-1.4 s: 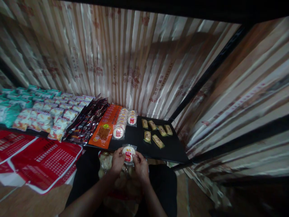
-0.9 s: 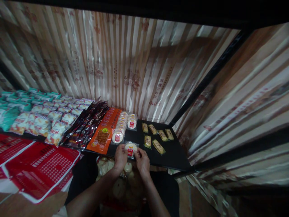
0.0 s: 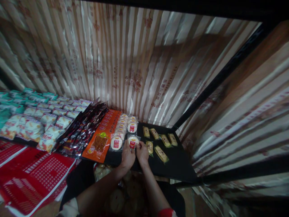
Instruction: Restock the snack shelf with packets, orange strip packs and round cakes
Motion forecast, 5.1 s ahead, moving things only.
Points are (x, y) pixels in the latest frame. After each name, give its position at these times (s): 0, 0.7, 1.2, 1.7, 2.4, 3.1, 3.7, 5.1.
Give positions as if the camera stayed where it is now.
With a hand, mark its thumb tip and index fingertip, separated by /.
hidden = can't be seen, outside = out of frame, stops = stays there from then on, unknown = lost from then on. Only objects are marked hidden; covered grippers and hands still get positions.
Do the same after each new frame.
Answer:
round white rice cake packet with red label: (133, 143) (133, 137) (132, 133) stops
left hand: (131, 149)/(129, 140) (133, 148)/(131, 137) (132, 146)/(131, 135) (132, 144)/(131, 135) (131, 143)/(131, 134) (132, 148)/(133, 141) (130, 171)/(134, 163) (117, 207)/(119, 198)
right hand: (138, 144)/(137, 142) (138, 137)/(138, 137) (137, 134)/(137, 133) (137, 133)/(137, 131) (136, 132)/(137, 131) (137, 140)/(136, 137) (135, 161)/(131, 155) (125, 194)/(120, 194)

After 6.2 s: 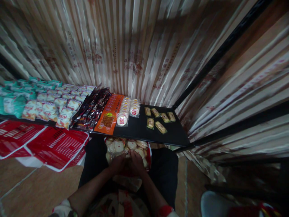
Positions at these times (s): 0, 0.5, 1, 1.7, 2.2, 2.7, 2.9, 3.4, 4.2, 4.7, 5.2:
round white rice cake packet with red label: hidden (129, 152) (133, 147) (134, 143) (133, 138) (135, 135) (136, 132) (137, 124) (135, 117) (135, 114) (135, 114)
left hand: (127, 158)/(129, 157) (128, 150)/(128, 151) (130, 142)/(129, 141) (133, 140)/(132, 140) (133, 138)/(131, 139) (135, 133)/(134, 135) (133, 131)/(132, 131) (132, 126)/(132, 122) (135, 125)/(133, 119) (134, 124)/(134, 117) (134, 124)/(135, 116)
right hand: (132, 150)/(128, 155) (132, 147)/(130, 148) (138, 144)/(137, 143) (140, 144)/(138, 143) unknown

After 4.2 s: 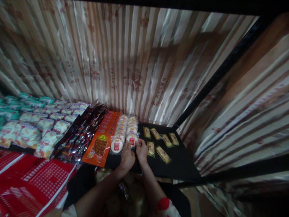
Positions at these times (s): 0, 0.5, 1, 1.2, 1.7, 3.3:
left hand: (131, 152)/(129, 143) (131, 150)/(131, 140) (131, 149)/(131, 139) (131, 149)/(131, 138) (131, 149)/(131, 139) (136, 195)/(140, 186)
right hand: (137, 142)/(137, 141) (137, 139)/(136, 138) (136, 137)/(136, 136) (136, 137)/(136, 136) (136, 138)/(137, 136) (144, 188)/(144, 182)

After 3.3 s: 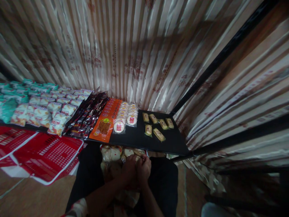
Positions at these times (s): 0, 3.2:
right hand: (142, 159)/(142, 155) (133, 150)/(131, 147)

